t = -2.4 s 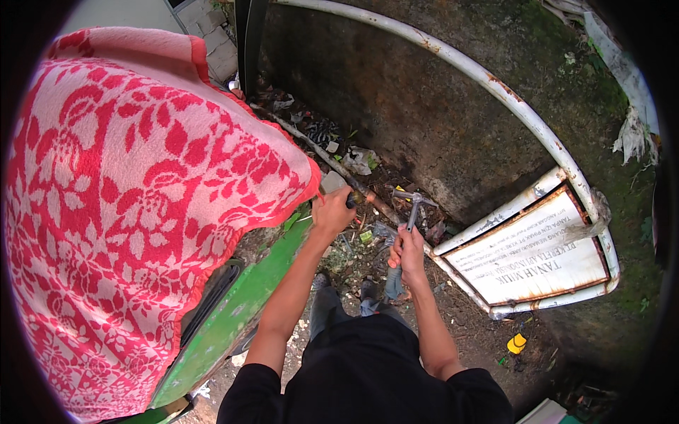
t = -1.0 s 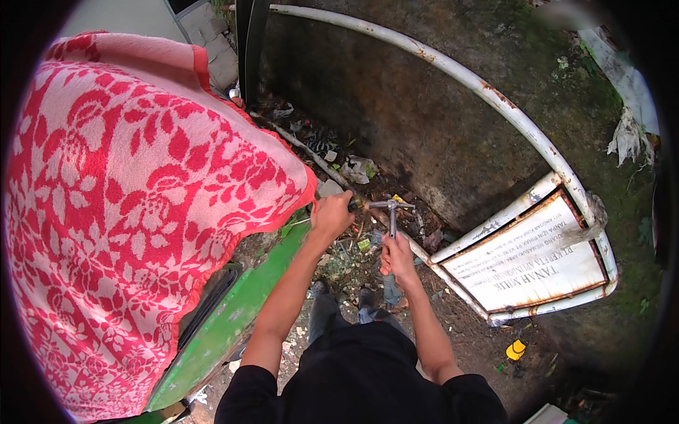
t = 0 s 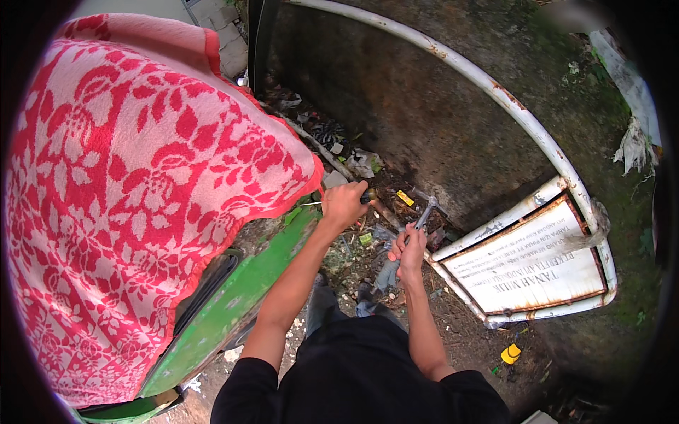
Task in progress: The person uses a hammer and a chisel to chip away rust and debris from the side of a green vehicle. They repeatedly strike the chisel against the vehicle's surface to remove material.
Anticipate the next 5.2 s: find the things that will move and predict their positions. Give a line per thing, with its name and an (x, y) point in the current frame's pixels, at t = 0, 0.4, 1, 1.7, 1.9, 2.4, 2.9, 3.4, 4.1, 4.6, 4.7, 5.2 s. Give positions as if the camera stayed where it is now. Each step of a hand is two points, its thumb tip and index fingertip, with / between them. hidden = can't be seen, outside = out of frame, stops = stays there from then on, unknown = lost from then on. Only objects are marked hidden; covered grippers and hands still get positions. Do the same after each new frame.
metal hammer with grey wrapped handle: (417, 227) (409, 225) (421, 224) (427, 233) (420, 232) (406, 232) (400, 235) (412, 243) (389, 267) (371, 282) (373, 284) (362, 275)
screwdriver-like chisel with black and yellow handle: (339, 200) (339, 204) (336, 210) (340, 208) (340, 207) (339, 207) (334, 213) (338, 217) (338, 224) (331, 227) stops
left hand: (368, 203)/(361, 192) (362, 208)/(360, 198) (356, 213)/(355, 202) (364, 214)/(362, 201) (362, 210)/(360, 197) (363, 211)/(360, 198) (353, 215)/(352, 204) (359, 227)/(363, 210) (353, 237)/(359, 228) (342, 243)/(345, 235) stops
right hand: (410, 224)/(407, 229) (399, 226)/(398, 231) (412, 220)/(410, 224) (419, 230)/(418, 234) (412, 231)/(411, 235) (398, 232)/(396, 238) (392, 237)/(391, 243) (404, 246)/(403, 252) (382, 269)/(381, 272) (368, 276)/(369, 280) (370, 274)/(370, 278) (360, 275)/(363, 275)

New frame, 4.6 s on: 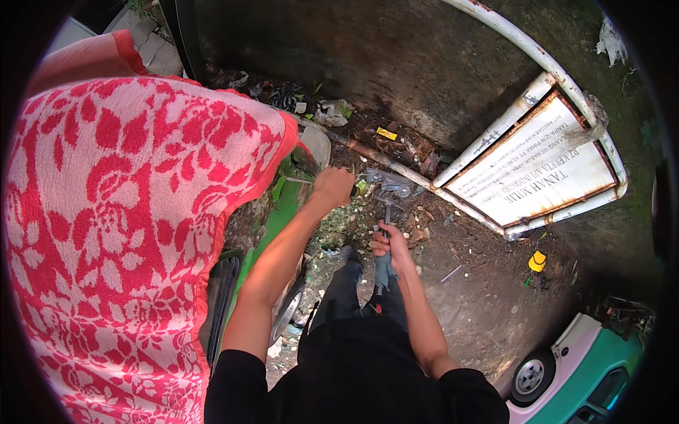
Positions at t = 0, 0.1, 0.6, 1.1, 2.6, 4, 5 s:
metal hammer with grey wrapped handle: (386, 229) (388, 230) (374, 225) (382, 229) (359, 226) (374, 240) (374, 237)
left hand: (342, 198)/(342, 188) (343, 197)/(343, 187) (338, 195)/(339, 187) (339, 200)/(340, 190) (329, 202)/(331, 195) stops
right hand: (381, 224)/(383, 227) (382, 221)/(383, 225) (371, 225)/(374, 225) (376, 222)/(380, 223) (359, 230)/(367, 233) (369, 235)/(375, 238) (367, 232)/(372, 233)

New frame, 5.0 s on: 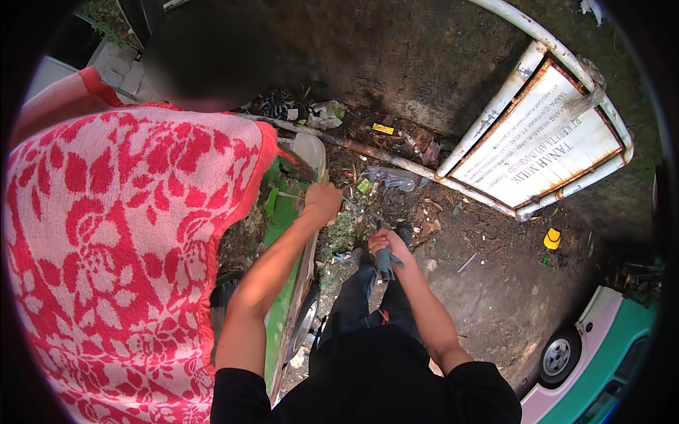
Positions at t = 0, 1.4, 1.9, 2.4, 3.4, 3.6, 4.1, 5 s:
metal hammer with grey wrapped handle: (381, 237) (386, 245) (371, 238) (375, 244) (384, 249) (374, 242) (369, 237) (405, 248)
left hand: (327, 210)/(329, 203) (324, 212)/(327, 204) (327, 207)/(328, 204) (323, 212)/(326, 204) (325, 214)/(326, 205) (324, 211)/(325, 205) (326, 207)/(326, 201) (345, 218)/(349, 202)
right hand: (372, 234)/(378, 233) (379, 238)/(385, 239) (365, 232)/(374, 234) (369, 241)/(375, 240) (372, 240)/(378, 243) (369, 235)/(377, 237) (366, 233)/(374, 236) (396, 243)/(407, 247)

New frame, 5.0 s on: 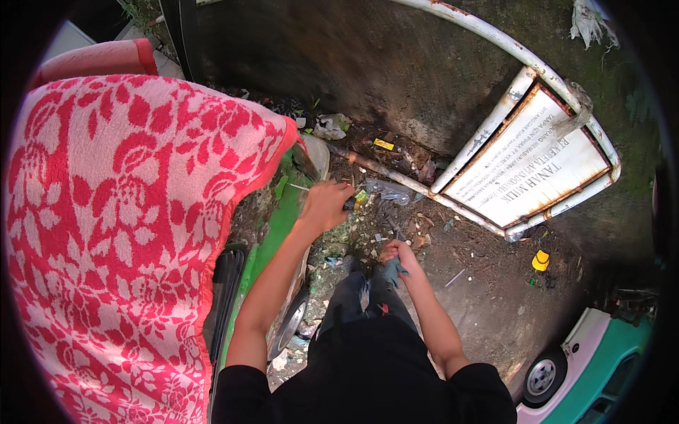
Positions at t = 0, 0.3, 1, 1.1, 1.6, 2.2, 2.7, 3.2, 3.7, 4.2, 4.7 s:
metal hammer with grey wrapped handle: (395, 248) (405, 251) (403, 220) (401, 210) (406, 180) (419, 160) (433, 168) (398, 165) (415, 153) (415, 155) (430, 156)
screwdriver-like chisel with black and yellow handle: (325, 196) (314, 201) (326, 182) (330, 180) (328, 176) (323, 168) (322, 164) (321, 161) (314, 166) (320, 169) (325, 169)
left hand: (343, 211)/(347, 197) (336, 214)/(338, 202) (339, 189)/(345, 174) (340, 186)/(348, 171) (348, 177)/(346, 166) (344, 162)/(340, 157) (341, 155)/(338, 151) (338, 149)/(332, 147) (332, 155)/(324, 156) (343, 161)/(337, 156) (345, 163)/(337, 157)
right hand: (387, 243)/(397, 247) (396, 241)/(406, 246) (397, 217)/(393, 212) (397, 210)/(390, 204) (408, 172)/(397, 177) (425, 150)/(414, 171) (441, 164)/(418, 181) (407, 155)/(399, 181) (422, 143)/(410, 171) (425, 143)/(413, 170) (440, 144)/(427, 172)

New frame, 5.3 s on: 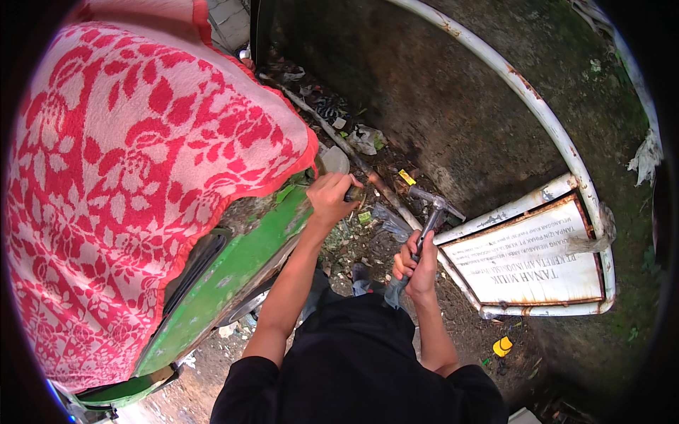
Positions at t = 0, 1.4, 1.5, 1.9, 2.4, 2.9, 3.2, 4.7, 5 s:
metal hammer with grey wrapped handle: (425, 234) (410, 213) (427, 208) (421, 220) (416, 227) (420, 232) (422, 235) (333, 311) (332, 309)
screwdriver-like chisel with black and yellow handle: (333, 191) (329, 186) (326, 185) (337, 217) (328, 209) (329, 207) (331, 201) (231, 254) (242, 251)
left hand: (355, 190)/(353, 186) (350, 179)/(344, 180) (349, 180)/(344, 182) (364, 220)/(355, 224) (352, 202)/(345, 211) (348, 212)/(347, 207) (346, 208)/(349, 198) (261, 244)/(246, 245) (257, 249)/(254, 252)
right hand: (435, 230)/(414, 251) (419, 207)/(399, 230) (441, 202)/(416, 224) (435, 211)/(413, 233) (426, 221)/(406, 243) (430, 228)/(409, 248) (433, 230)/(413, 251) (342, 311)/(322, 318) (342, 309)/(322, 318)

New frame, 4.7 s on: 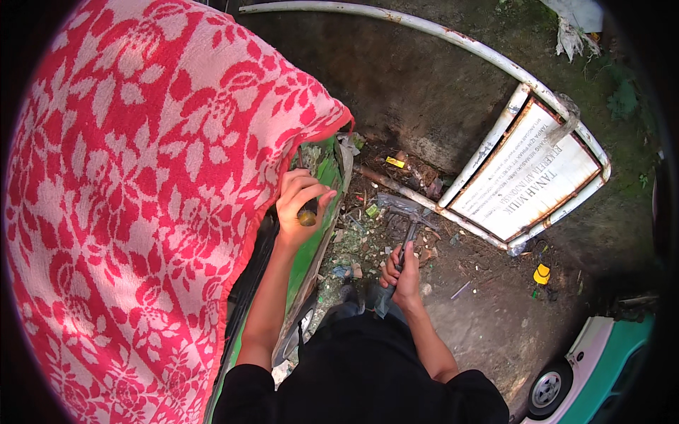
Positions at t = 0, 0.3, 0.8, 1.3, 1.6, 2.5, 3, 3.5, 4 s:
metal hammer with grey wrapped handle: (405, 247) (405, 245) (396, 249) (379, 254) (373, 261) (355, 265) (368, 284) (356, 272) (379, 274)
screwdriver-like chisel with black and yellow handle: (306, 210) (311, 210) (330, 214) (323, 204) (323, 200) (316, 198) (327, 203) (326, 197) (334, 198)
left hand: (331, 192)/(322, 189) (323, 206)/(327, 201) (345, 214)/(338, 208) (332, 206)/(331, 202) (333, 204)/(330, 200) (333, 194)/(321, 194) (338, 202)/(331, 199) (340, 201)/(334, 195) (343, 201)/(341, 196)
right hand: (414, 241)/(397, 262) (413, 238)/(398, 260) (403, 241)/(390, 263) (385, 252)/(371, 271) (379, 259)/(363, 277) (349, 268)/(360, 267) (357, 288)/(361, 278) (346, 268)/(356, 268) (364, 275)/(369, 275)

